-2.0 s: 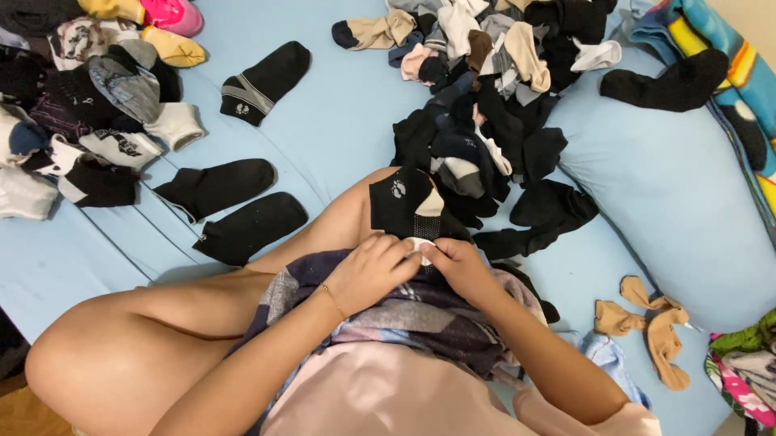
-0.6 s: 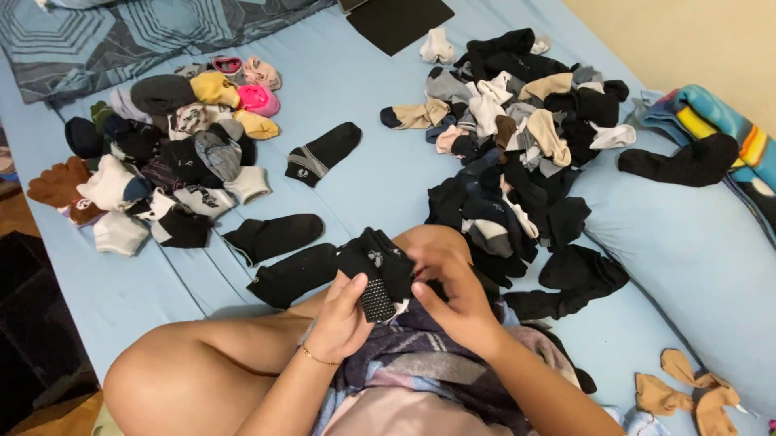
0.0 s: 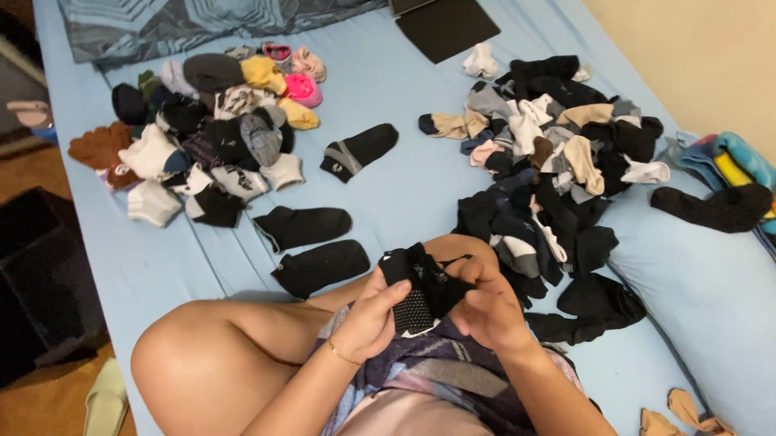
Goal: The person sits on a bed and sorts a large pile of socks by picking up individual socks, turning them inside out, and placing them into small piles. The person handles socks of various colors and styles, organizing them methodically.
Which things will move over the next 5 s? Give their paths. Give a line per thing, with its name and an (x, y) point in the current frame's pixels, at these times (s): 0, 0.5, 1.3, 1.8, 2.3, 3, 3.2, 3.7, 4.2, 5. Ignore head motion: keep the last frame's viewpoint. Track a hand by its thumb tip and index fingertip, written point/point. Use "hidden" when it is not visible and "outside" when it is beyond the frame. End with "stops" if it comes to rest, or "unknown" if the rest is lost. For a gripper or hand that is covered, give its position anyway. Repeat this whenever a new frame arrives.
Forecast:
black sock pair with white toes: (420, 288) (386, 269) (379, 284) (396, 272) (383, 269) (368, 291) (323, 256) (208, 115) (212, 108) (212, 108)
gray sock with dark toe and heel: hidden hidden (489, 99) (489, 99) (489, 99) (489, 99) (489, 99) (489, 99) (538, 114) (420, 192)
left hand: (408, 282)/(407, 261) (387, 269)/(374, 258) (355, 289)/(359, 266) (379, 299)/(380, 297) (368, 285)/(353, 280) (365, 294)/(368, 265) (322, 263)/(318, 235) (229, 154)/(204, 117) (226, 141)/(210, 109) (402, 210)/(405, 212)
right hand: (464, 295)/(466, 290) (394, 307)/(400, 273) (407, 312)/(414, 300) (433, 266)/(436, 271) (395, 289)/(408, 276) (392, 288)/(396, 285) (387, 258)/(394, 256) (495, 155)/(502, 133) (563, 120)/(561, 118) (416, 217)/(412, 173)

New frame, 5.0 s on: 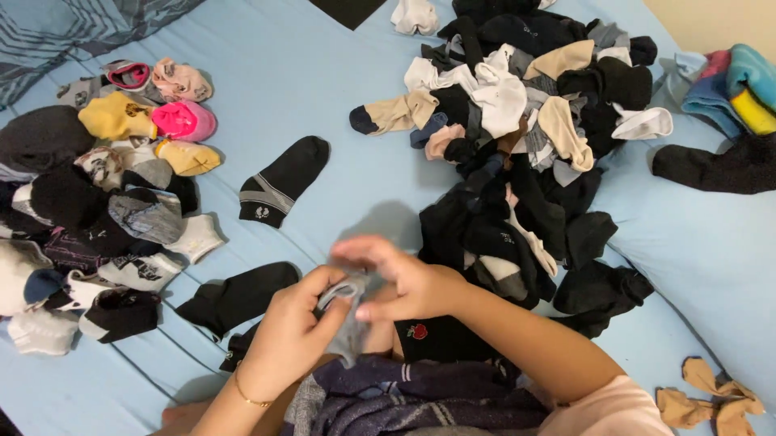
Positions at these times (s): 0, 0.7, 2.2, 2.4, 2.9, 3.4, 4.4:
gray sock with dark toe and heel: (348, 309) (339, 206) (352, 219) stops
beige sock with navy toe: (394, 114) (394, 114) (316, 386) outside outside (307, 433) outside
left hand: (341, 297)/(347, 294) (288, 250)/(268, 236) (303, 407)/(304, 379) outside/(278, 399) outside outside/(311, 427) outside
right hand: (359, 311)/(341, 248) (379, 161)/(385, 151) (336, 399)/(314, 365) outside/(290, 385) outside outside (360, 392)/(355, 405)

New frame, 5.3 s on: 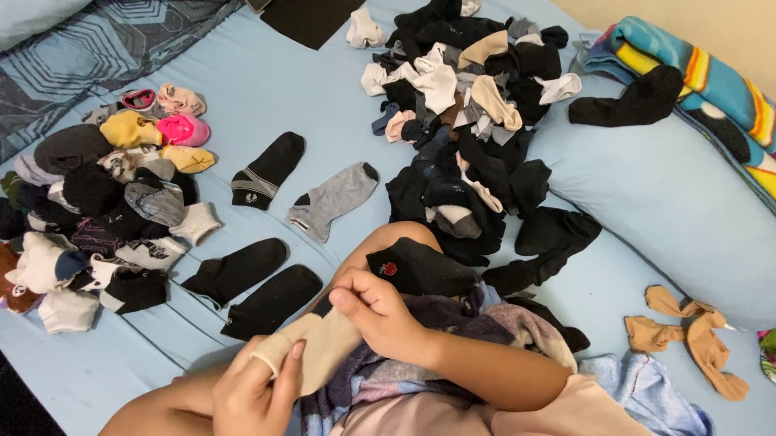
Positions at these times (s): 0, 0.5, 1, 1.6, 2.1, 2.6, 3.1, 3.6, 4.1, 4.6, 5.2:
beige sock with navy toe: (312, 343) (261, 316) (287, 114) (281, 103) stops
white ankle sock with gray sole: hidden hidden hidden hidden hidden (482, 36) (536, 72) (393, 225) (376, 244) (322, 174) (339, 143)
left hand: (295, 349)/(297, 330) (201, 318)/(197, 311) (229, 133)/(215, 109) (386, 182)/(379, 165) (459, 201)/(459, 187) (460, 195)/(461, 187) (468, 190)/(455, 182) (347, 210)/(352, 175) (328, 245)/(324, 214) (275, 156)/(271, 157) (361, 200)/(340, 174)
right hand: (331, 298)/(335, 306) (345, 303)/(353, 293) (353, 84)/(355, 93) (406, 66)/(404, 68) (480, 35)/(480, 22) (478, 48)/(479, 46) (545, 109)/(553, 115) (426, 259)/(429, 251) (425, 238)/(424, 240) (374, 177)/(380, 171) (458, 143)/(452, 124)

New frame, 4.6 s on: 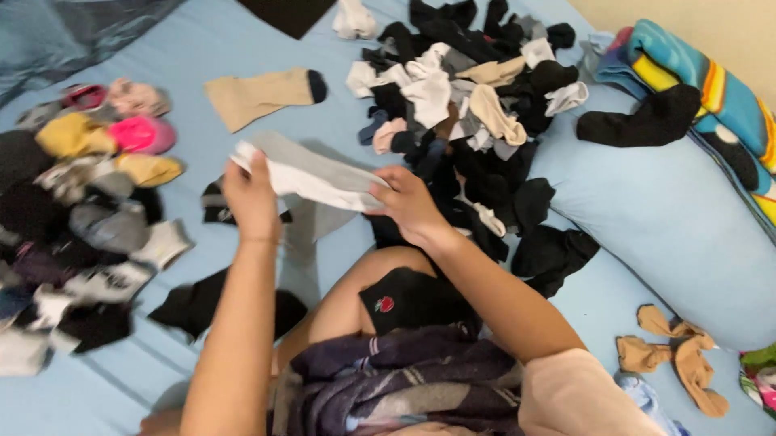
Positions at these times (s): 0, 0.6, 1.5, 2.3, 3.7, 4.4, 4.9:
white ankle sock with gray sole: (309, 176) (325, 143) stops
white sock with gray cuff: hidden hidden (561, 114) (532, 164) stops
gray FILA sock: hidden hidden (458, 89) (458, 89) (589, 108) (329, 259) (413, 297)
gray FILA sock: hidden hidden hidden hidden hidden (479, 92) (496, 65)
left hand: (257, 154)/(252, 154) (350, 198)/(327, 171) (285, 234)/(265, 212) (406, 266)/(402, 242) (384, 271)/(361, 280) (330, 248)/(307, 218) (400, 286)/(399, 255)
right hand: (367, 182)/(372, 173) (453, 141)/(447, 121) (600, 116)/(592, 127) (519, 126)/(506, 124) (607, 105)/(617, 82) (474, 99)/(473, 90) (518, 45)/(530, 41)

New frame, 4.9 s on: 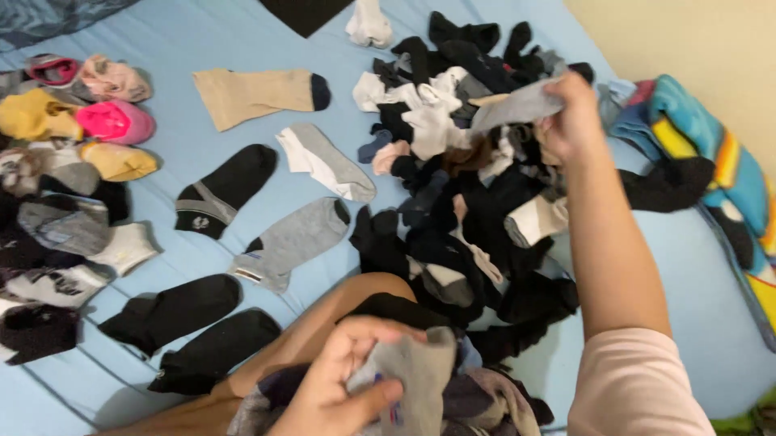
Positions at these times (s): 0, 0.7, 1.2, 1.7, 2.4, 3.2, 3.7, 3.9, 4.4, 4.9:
gray FILA sock: (407, 378) (400, 336) (400, 336) (400, 336) (400, 336) (374, 337) (382, 344) (381, 350) (384, 340) (377, 308)
gray FILA sock: (519, 105) (454, 271) (407, 382) (404, 415) (432, 402) (378, 344) (386, 350) (385, 361) (384, 348) (377, 315)
left hand: (396, 369)/(398, 329) (329, 326)/(386, 287) (344, 423)/(325, 367) outside outside (338, 349)/(324, 346) (344, 358)/(327, 357) (320, 333)/(310, 324) (355, 304)/(338, 283) (389, 386)/(394, 365)
right hand: (545, 89)/(559, 88) (524, 236)/(481, 235) (491, 374)/(489, 364) (493, 359)/(499, 368) (470, 413)/(461, 396) (398, 318)/(406, 312) (421, 354)/(444, 353) (437, 375)/(454, 353) (423, 409)/(398, 381) (399, 339)/(409, 339)

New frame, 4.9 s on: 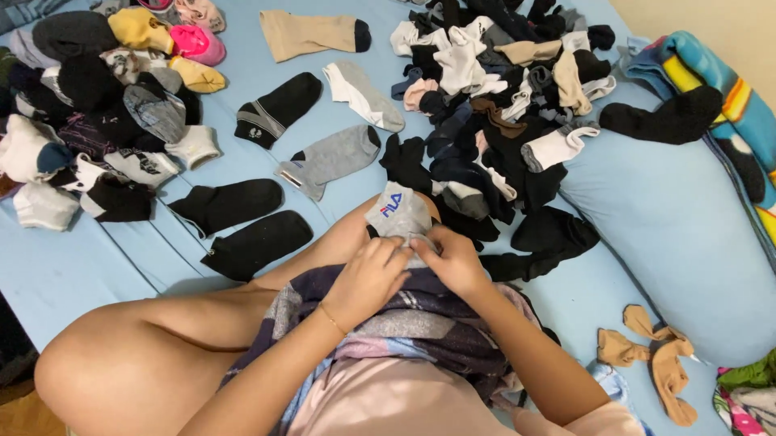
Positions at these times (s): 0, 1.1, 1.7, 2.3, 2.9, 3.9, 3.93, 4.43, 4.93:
gray FILA sock: (401, 218) (347, 220) (328, 224) (314, 225) (308, 228) (316, 246) (320, 243) (303, 266) (82, 192)
gray FILA sock: (401, 216) (349, 217) (329, 222) (313, 222) (307, 226) (317, 245) (321, 242) (304, 265) (86, 195)
left hand: (408, 276)/(414, 253) (337, 222)/(336, 207) (311, 235)/(323, 200) (303, 224)/(309, 200) (305, 223)/(297, 208) (312, 246)/(292, 246) (315, 246)/(296, 248) (311, 271)/(298, 230) (72, 183)/(48, 173)
right hand: (419, 241)/(428, 247) (390, 234)/(374, 220) (237, 242)/(226, 233) (342, 230)/(347, 226) (310, 250)/(317, 243) (329, 284)/(337, 268) (330, 273)/(343, 261) (314, 253)/(330, 258) (384, 225)/(394, 236)

